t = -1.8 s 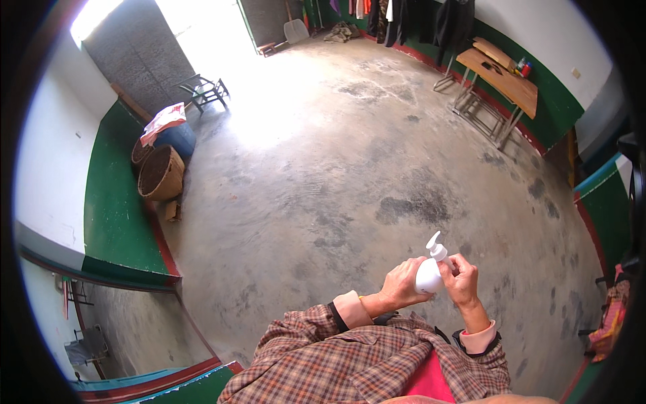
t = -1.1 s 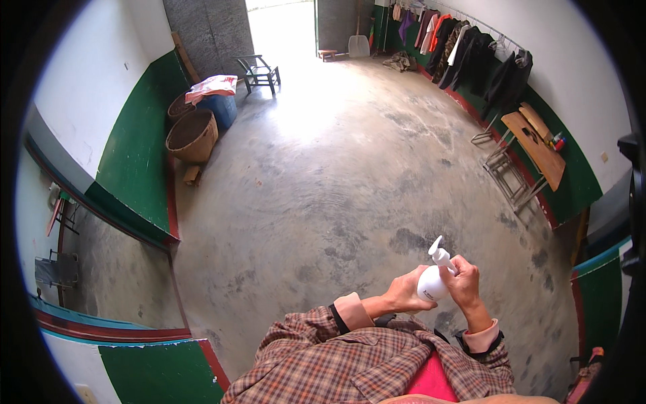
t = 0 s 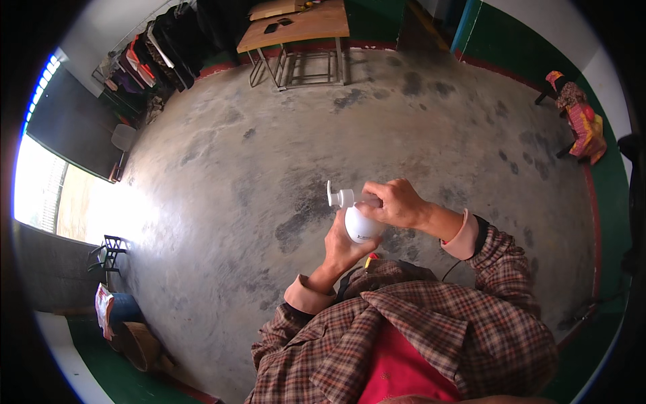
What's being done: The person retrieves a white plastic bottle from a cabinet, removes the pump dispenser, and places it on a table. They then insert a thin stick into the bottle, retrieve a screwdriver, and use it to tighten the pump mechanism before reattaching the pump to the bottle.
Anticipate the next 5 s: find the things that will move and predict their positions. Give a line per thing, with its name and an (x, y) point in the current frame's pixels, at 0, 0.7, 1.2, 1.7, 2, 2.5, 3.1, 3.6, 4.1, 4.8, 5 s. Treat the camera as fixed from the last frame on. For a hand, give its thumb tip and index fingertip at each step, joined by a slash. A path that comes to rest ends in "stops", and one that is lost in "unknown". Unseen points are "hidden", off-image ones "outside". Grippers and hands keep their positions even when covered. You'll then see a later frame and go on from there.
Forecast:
white plastic bottle: (363, 224) (370, 114) (373, 59) (371, 38) (360, 24) (338, 17) (323, 25) stops
white pump dispenser: (347, 198) (359, 85) (367, 35) (366, 18) (356, 11) (332, 7) (317, 15) stops
left hand: (377, 240)/(355, 210) (376, 124)/(379, 108) (376, 65)/(378, 57) (379, 41)/(373, 36) (367, 25)/(361, 20) (345, 18)/(338, 15) (331, 24)/(322, 23) stops
right hand: (359, 209)/(370, 200) (368, 88)/(375, 84) (373, 39)/(378, 38) (374, 21)/(371, 19) (363, 13)/(359, 10) (338, 8)/(336, 7) (323, 14)/(321, 14) stops

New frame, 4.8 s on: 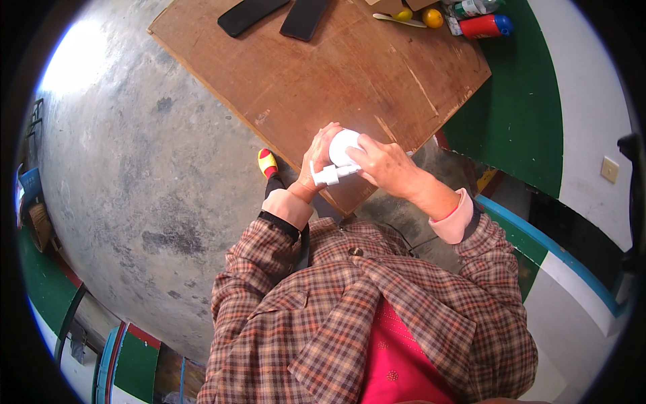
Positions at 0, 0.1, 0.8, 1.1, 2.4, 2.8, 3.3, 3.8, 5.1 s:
white pump dispenser: (332, 175) (333, 178) (361, 157) (383, 107) stops
left hand: (352, 162)/(340, 128) (351, 161)/(340, 129) (351, 162)/(338, 127) (347, 165)/(337, 127) (346, 169)/(326, 128) (350, 168)/(333, 126) (357, 168)/(349, 130) stops
right hand: (358, 166)/(354, 152) (360, 166)/(352, 156) (370, 162)/(364, 142) (377, 123)/(377, 121) (386, 118)/(387, 113) (380, 130)/(376, 123) (359, 155)/(353, 147) (360, 154)/(359, 148) (361, 155)/(361, 145)

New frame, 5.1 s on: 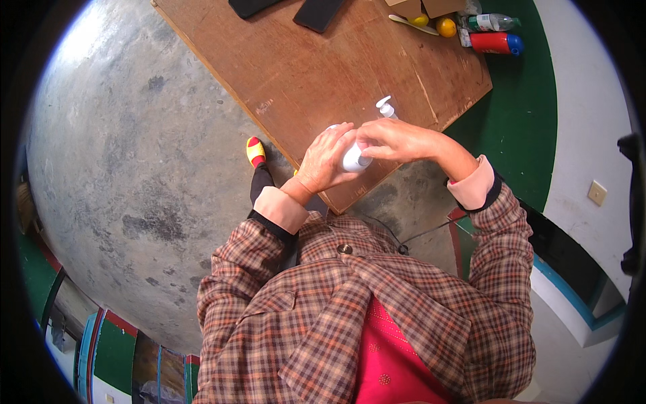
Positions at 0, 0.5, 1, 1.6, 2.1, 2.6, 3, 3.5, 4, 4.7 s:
white pump dispenser: (388, 110) (388, 110) (388, 110) (388, 110) (388, 110) (388, 110) (388, 110) (388, 110) (405, 95) (461, 118)
right hand: (366, 156)/(366, 146) (369, 152)/(368, 146) (366, 153)/(358, 145) (371, 152)/(368, 145) (371, 157)/(367, 145) (371, 159)/(367, 145) (373, 145)/(377, 138) (402, 125)/(401, 116) (397, 100)/(395, 100) (435, 105)/(435, 127)

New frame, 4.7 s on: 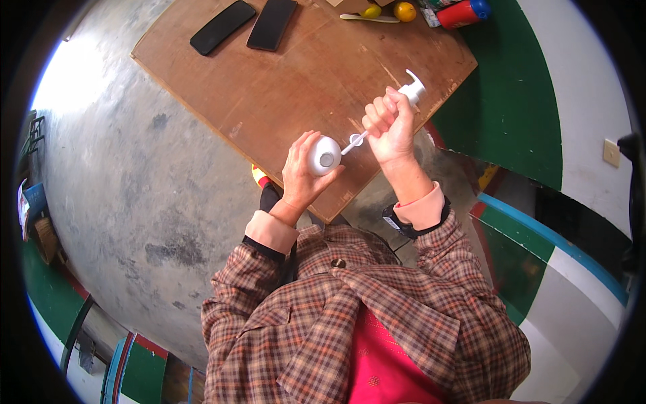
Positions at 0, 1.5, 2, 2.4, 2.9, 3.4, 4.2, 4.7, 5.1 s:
white plastic bottle: (323, 156) (325, 155) (328, 156) (324, 155) (318, 150) (313, 146) stops
white pump dispenser: (409, 95) (370, 156) (400, 153) (385, 145) (374, 87) (364, 90) (367, 79) stops
cream plastic comb: (368, 18) (368, 18) (368, 18) (368, 18) (368, 18) (368, 18) (363, 20) (369, 35) (377, 57)
left hand: (340, 168)/(318, 135) (341, 169)/(321, 134) (343, 169)/(320, 136) (335, 168)/(331, 145) (328, 161)/(323, 144) (322, 155)/(312, 136) (318, 164)/(296, 136) (319, 162)/(296, 132) (331, 160)/(301, 128)
right hand: (388, 90)/(395, 114) (330, 149)/(336, 154) (368, 136)/(374, 161) (344, 148)/(353, 157) (359, 99)/(364, 101) (356, 102)/(360, 96) (369, 31)/(370, 26) (373, 46)/(372, 44) (372, 84)/(368, 85)

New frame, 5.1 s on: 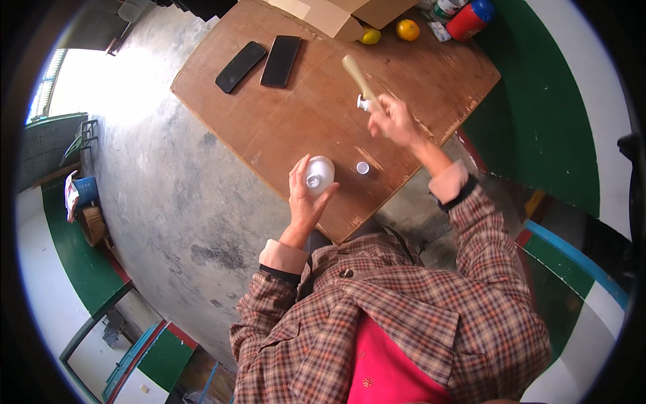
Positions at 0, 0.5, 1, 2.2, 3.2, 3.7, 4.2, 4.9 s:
white plastic bottle: (318, 176) (317, 177) (317, 177) (327, 178) (329, 170) (270, 256) (250, 364) (238, 403)
cream plastic comb: (364, 86) (354, 219) (355, 215) (282, 199) (362, 133) (362, 133) (362, 133) hidden
left hand: (336, 186)/(307, 157) (328, 218)/(324, 214) (338, 227)/(332, 198) (341, 194)/(324, 160) (342, 182)/(319, 155) (297, 257)/(260, 242) (256, 361)/(245, 355) outside/(241, 400)
right hand: (370, 112)/(368, 113) (372, 218)/(363, 214) (370, 188)/(369, 217) (300, 183)/(320, 204) (377, 131)/(380, 116) (299, 216)/(296, 218) (251, 346)/(251, 343) (242, 400)/(238, 395)

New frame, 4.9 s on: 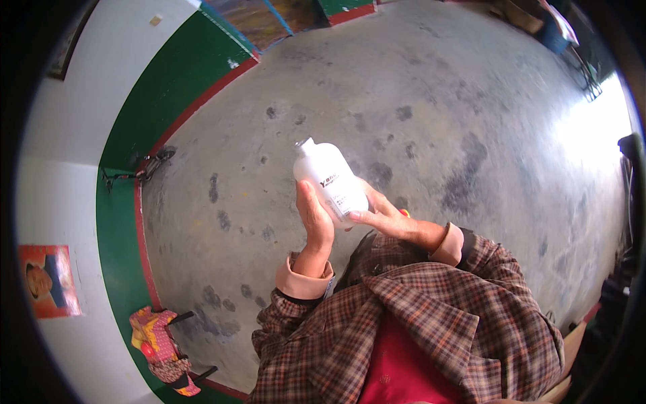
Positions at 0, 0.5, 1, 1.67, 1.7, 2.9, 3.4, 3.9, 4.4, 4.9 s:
white plastic bottle: (330, 182) (227, 81) (244, 41) (243, 15) (242, 15) outside outside outside outside outside
dolphin-print door curtain with blue trim: (268, 18) (268, 18) (268, 18) (268, 18) (268, 18) (268, 18) (268, 18) outside hidden hidden
left hand: (296, 184)/(314, 165) (218, 79)/(222, 80) (235, 41)/(243, 44) (234, 21)/(244, 22) (233, 21)/(244, 21) outside outside outside outside outside
right hand: (349, 217)/(340, 178) (238, 94)/(242, 83) (247, 59)/(254, 45) (245, 26)/(250, 16) (244, 26)/(249, 16) outside outside outside outside outside

